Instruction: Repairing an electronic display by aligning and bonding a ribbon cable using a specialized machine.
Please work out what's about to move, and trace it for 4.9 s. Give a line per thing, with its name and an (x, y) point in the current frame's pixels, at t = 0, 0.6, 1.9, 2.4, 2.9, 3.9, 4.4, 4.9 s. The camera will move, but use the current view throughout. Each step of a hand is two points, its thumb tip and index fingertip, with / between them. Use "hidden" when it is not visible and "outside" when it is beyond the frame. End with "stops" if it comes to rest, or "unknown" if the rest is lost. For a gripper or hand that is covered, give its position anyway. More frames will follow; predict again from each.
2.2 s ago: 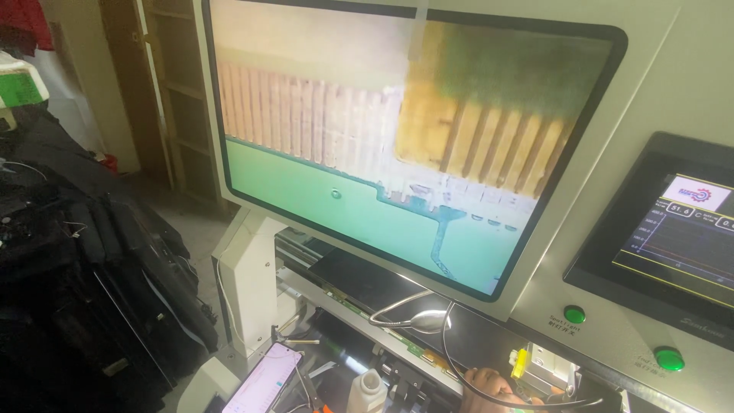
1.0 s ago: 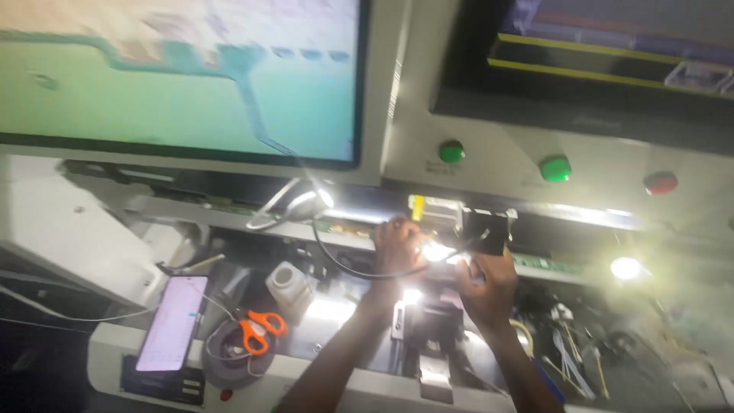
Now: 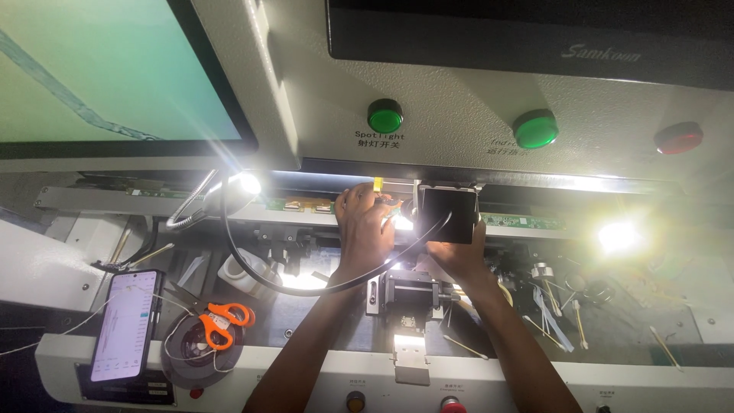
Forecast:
right hand: (432, 237)/(431, 228) (425, 221)/(430, 212) (424, 219)/(436, 220) stops

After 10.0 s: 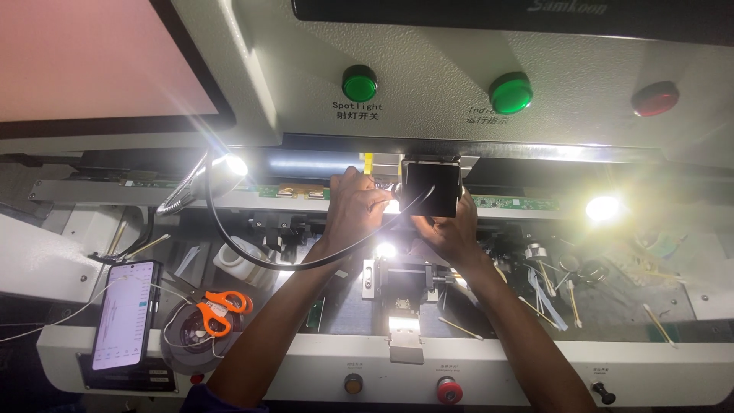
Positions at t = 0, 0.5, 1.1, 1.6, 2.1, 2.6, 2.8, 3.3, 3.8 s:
small orange flat ribbon cable: (393, 197) (392, 203) (398, 203) (400, 199) (405, 200) (406, 199) (403, 204) (405, 200) (412, 206)
left hand: (387, 200)/(392, 202) (383, 198)/(390, 193) (379, 195)/(382, 197) (376, 197)/(388, 193) (380, 194)/(390, 192) (380, 193)/(379, 196) (381, 195)/(381, 194) (382, 190)/(385, 190) (360, 330)/(356, 327)
right hand: (415, 209)/(426, 216) (439, 202)/(454, 226) (437, 206)/(439, 205) (438, 202)/(424, 199) (440, 201)/(426, 198) (430, 209)/(433, 208) (426, 213)/(426, 213) (430, 213)/(433, 212) (477, 313)/(493, 330)

